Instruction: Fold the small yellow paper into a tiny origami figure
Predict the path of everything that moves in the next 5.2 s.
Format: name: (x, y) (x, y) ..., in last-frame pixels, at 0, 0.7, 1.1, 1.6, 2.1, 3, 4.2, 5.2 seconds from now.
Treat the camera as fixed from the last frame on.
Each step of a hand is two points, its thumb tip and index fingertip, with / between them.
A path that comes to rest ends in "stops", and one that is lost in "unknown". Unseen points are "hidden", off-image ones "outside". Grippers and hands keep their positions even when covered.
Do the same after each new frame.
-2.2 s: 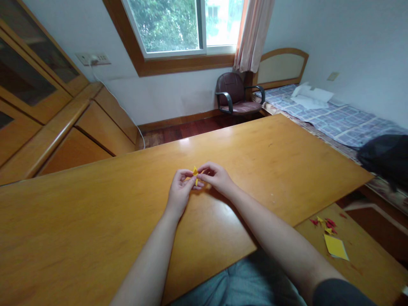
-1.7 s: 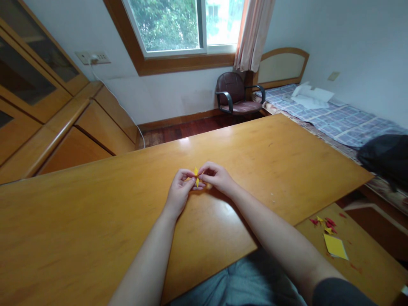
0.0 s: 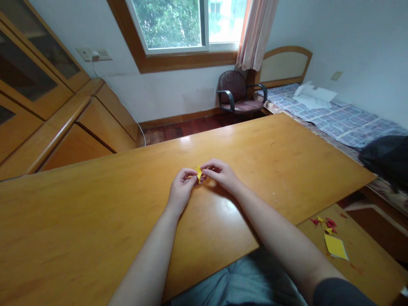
left hand: (199, 176)/(195, 175) (198, 176)/(194, 168) (199, 177)/(196, 169) (198, 175)/(195, 168) (195, 174)/(189, 165) (198, 175)/(199, 179) (198, 175)/(197, 175) (197, 176)/(198, 174)

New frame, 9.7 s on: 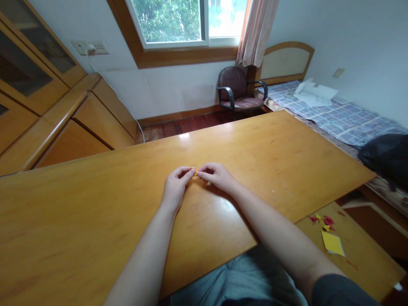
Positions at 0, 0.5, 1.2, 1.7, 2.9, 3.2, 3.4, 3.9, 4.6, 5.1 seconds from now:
left hand: (196, 171)/(193, 171) (197, 173)/(191, 168) (197, 172)/(190, 166) (197, 173)/(190, 164) (200, 175)/(192, 170) (199, 175)/(198, 178) (197, 173)/(197, 178) stops
right hand: (197, 174)/(199, 177) (199, 172)/(200, 174) (199, 172)/(201, 175) (199, 171)/(201, 174) (198, 171)/(201, 173) (198, 171)/(200, 173) (198, 171)/(200, 174) (198, 172)/(202, 176) (202, 169)/(198, 165) (199, 171)/(197, 171)

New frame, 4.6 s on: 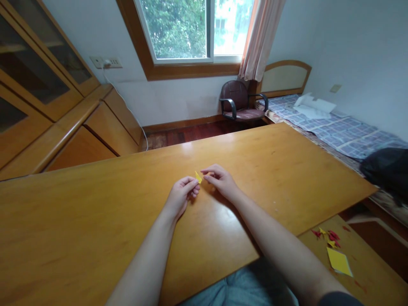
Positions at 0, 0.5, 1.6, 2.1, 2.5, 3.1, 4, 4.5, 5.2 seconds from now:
left hand: (200, 182)/(197, 186) (198, 178)/(198, 184) (199, 181)/(197, 175) (200, 184)/(201, 179) (202, 186)/(206, 185) (201, 185)/(205, 184) (199, 184)/(201, 184) (199, 184)/(201, 182) (197, 182)/(199, 180)
right hand: (205, 177)/(201, 173) (202, 180)/(201, 180) (204, 175)/(207, 180) (204, 176)/(206, 180) (203, 177)/(205, 182) (203, 177)/(206, 184) (202, 180)/(203, 179) stops

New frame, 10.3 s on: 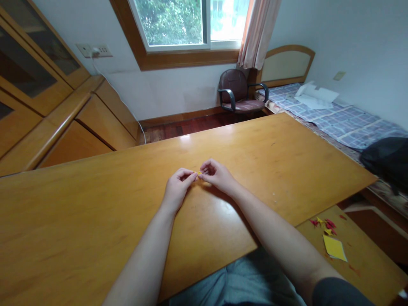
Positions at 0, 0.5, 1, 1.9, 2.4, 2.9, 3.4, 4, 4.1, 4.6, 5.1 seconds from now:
left hand: (198, 175)/(196, 177) (197, 174)/(196, 175) (196, 175)/(194, 177) (195, 174)/(195, 175) (196, 174)/(196, 175) (181, 168)/(188, 170) (196, 174)/(196, 177) (194, 175)/(196, 175) (194, 175)/(197, 174) (194, 176)/(197, 175) (197, 174)/(197, 175)
right hand: (198, 177)/(202, 171) (199, 175)/(201, 177) (198, 178)/(200, 178) (198, 178)/(200, 179) (200, 177)/(202, 178) stops

